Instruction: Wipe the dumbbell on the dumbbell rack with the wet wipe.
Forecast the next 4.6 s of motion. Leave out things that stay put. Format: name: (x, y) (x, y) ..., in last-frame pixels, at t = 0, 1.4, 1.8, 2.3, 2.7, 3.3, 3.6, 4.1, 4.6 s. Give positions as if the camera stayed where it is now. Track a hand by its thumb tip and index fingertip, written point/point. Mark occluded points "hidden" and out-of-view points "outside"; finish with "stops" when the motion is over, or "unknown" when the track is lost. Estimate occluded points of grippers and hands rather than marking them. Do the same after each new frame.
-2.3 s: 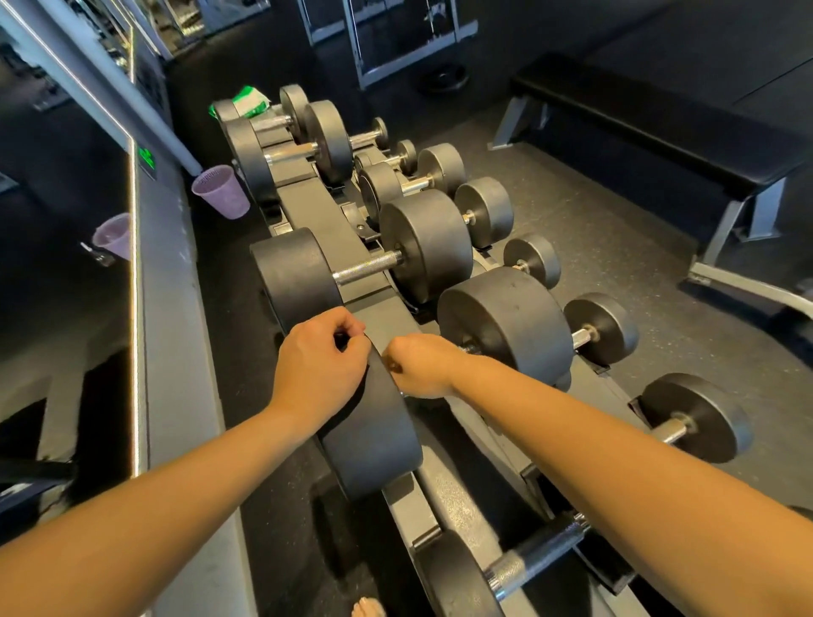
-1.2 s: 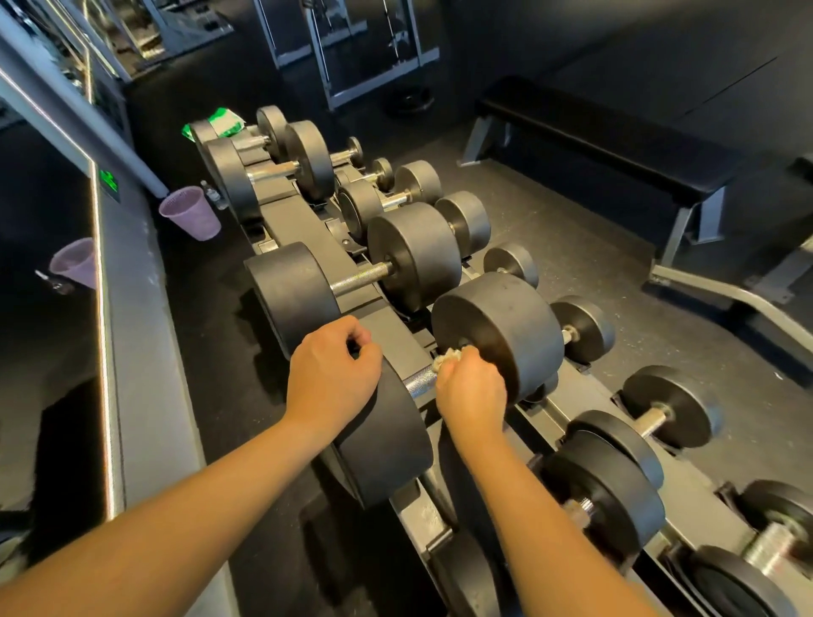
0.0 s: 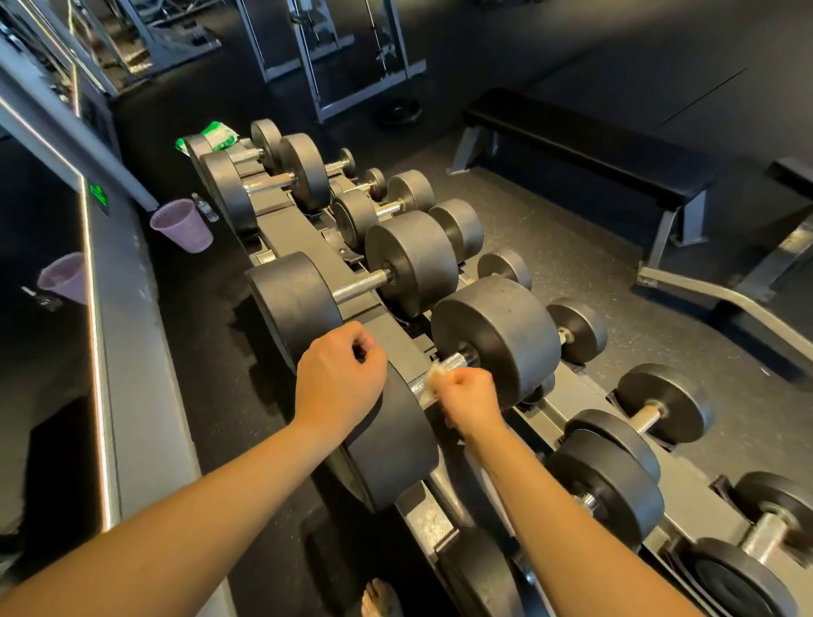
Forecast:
crumpled white wet wipe: (434, 377) (382, 271) (387, 272) (381, 274) (382, 278) (389, 277) (382, 268) (379, 279) (363, 283)
left hand: (372, 341)/(376, 356) (388, 263)/(380, 262) (381, 268)/(376, 273) (386, 271)/(373, 274) (374, 281)/(381, 295) (394, 273)/(377, 268) (377, 275)/(361, 274) (362, 269)/(357, 279) (333, 261)/(327, 276)
right hand: (431, 376)/(435, 395) (404, 220)/(412, 210) (414, 222)/(415, 216) (416, 222)/(417, 216) (417, 222)/(417, 216) (397, 286)/(384, 279) (385, 272)/(374, 274) (382, 277)/(370, 277) (366, 281)/(350, 296)

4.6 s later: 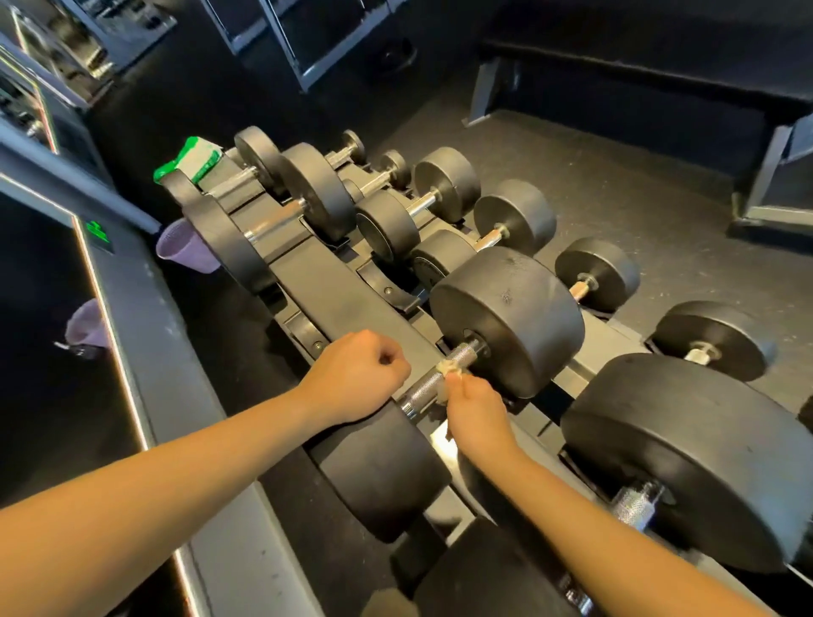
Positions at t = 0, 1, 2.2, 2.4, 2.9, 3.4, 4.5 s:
crumpled white wet wipe: (447, 374) (421, 399) (402, 393) (399, 392) hidden hidden (467, 376)
left hand: (404, 362)/(400, 385) (394, 351)/(394, 373) (388, 365)/(386, 386) (386, 363)/(388, 380) (375, 353)/(380, 374) (374, 354)/(373, 381) (375, 353)/(376, 385)
right hand: (451, 370)/(434, 396) (425, 376)/(443, 406) (438, 360)/(437, 347) (399, 389)/(412, 392) (442, 361)/(434, 352) (429, 376)/(424, 363) (477, 374)/(464, 369)

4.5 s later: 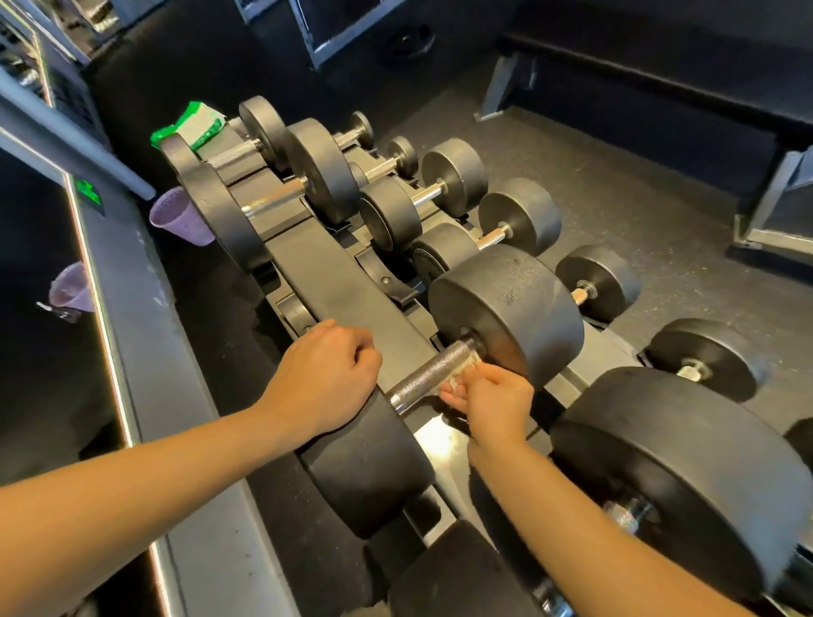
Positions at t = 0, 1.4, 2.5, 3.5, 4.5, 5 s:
crumpled white wet wipe: (460, 374) (402, 409) hidden (407, 412) (416, 395) (454, 377)
left hand: (368, 342)/(367, 376) (371, 342)/(377, 358) (374, 339)/(377, 296) (372, 339)/(381, 306) (378, 355)/(354, 382) (379, 354)/(358, 381)
right hand: (470, 373)/(458, 367) (400, 414)/(405, 434) (390, 396)/(386, 402) (402, 412)/(398, 406) (408, 392)/(407, 396) (457, 391)/(447, 381)

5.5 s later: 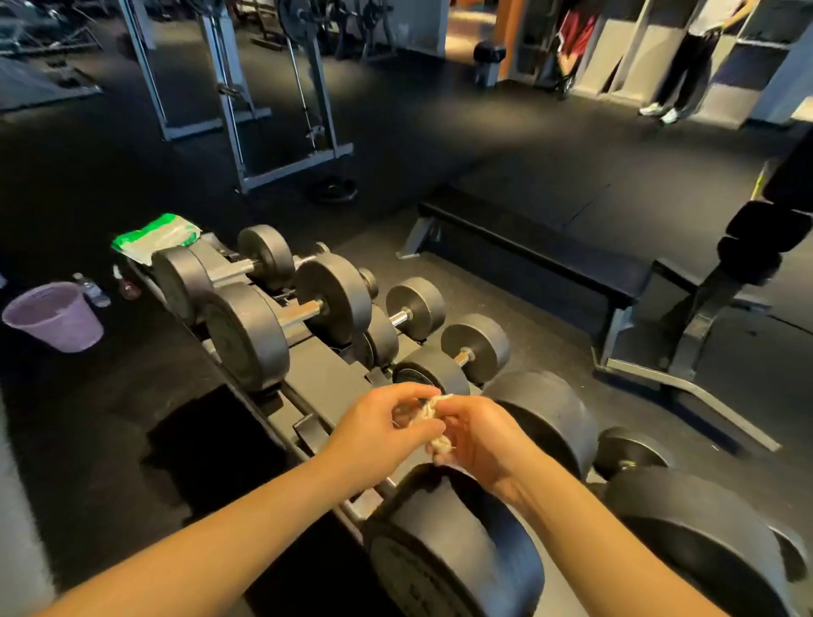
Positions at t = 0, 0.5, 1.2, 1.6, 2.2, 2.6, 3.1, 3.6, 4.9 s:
crumpled white wet wipe: (434, 422) (290, 316) (320, 296) (321, 302) (309, 310) (308, 309) (307, 304) (319, 304) (296, 327)
left hand: (441, 417)/(442, 392) (296, 311)/(294, 309) (318, 297)/(317, 295) (317, 298)/(308, 299) (313, 308)/(319, 314) (318, 305)/(322, 317) (319, 300)/(313, 307) (325, 305)/(313, 307) (322, 273)/(345, 252)
right hand: (431, 406)/(414, 409) (277, 331)/(281, 315) (352, 264)/(352, 260) (341, 263)/(351, 261) (346, 267)/(356, 272) (347, 268)/(355, 275) (347, 268)/(355, 274) (359, 285)/(364, 281) (301, 324)/(293, 329)

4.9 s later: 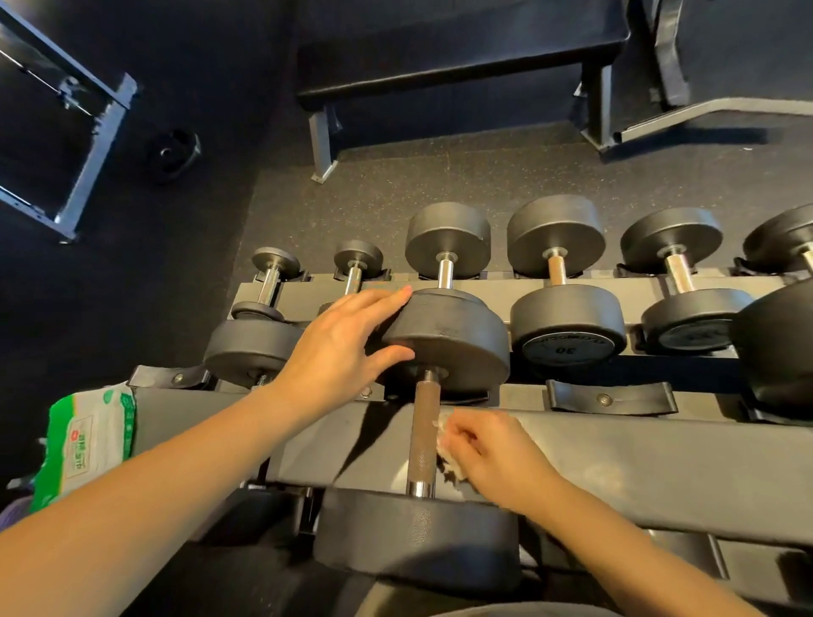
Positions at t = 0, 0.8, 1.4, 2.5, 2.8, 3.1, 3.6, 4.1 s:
crumpled white wet wipe: (447, 448) (410, 464) (402, 404) (421, 399) (414, 415) (413, 417) (412, 447) (418, 476)
left hand: (410, 347)/(406, 283) (410, 347)/(402, 283) (410, 349)/(404, 286) (416, 388)/(424, 400) (419, 418)/(408, 420) (415, 410)/(408, 411) (422, 426)/(413, 432) (422, 483)/(411, 481)
right hand: (443, 434)/(451, 456) (409, 458)/(413, 461) (407, 386)/(410, 382) (396, 321)/(402, 303) (397, 319)/(404, 302) (399, 318)/(404, 302) (400, 318)/(404, 301) (404, 368)/(392, 350)

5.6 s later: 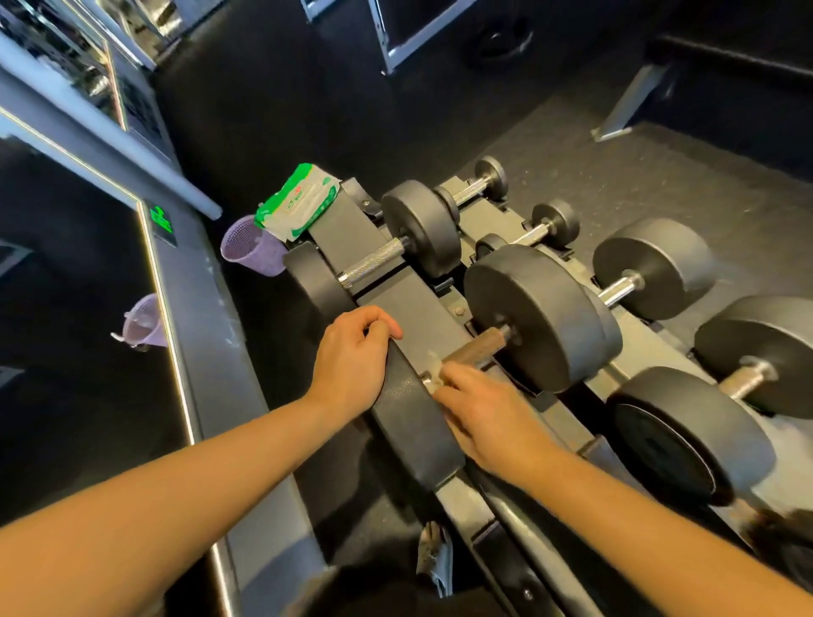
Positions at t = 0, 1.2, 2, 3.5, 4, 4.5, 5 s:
crumpled white wet wipe: (436, 370) (486, 365) (490, 348) hidden (484, 322) (460, 381) (467, 378)
right hand: (439, 407)/(434, 410) (482, 368)/(474, 360) (494, 344)/(481, 354) (426, 367)/(426, 370) (480, 360)/(478, 333) (449, 389)/(452, 378) (473, 377)/(469, 363)

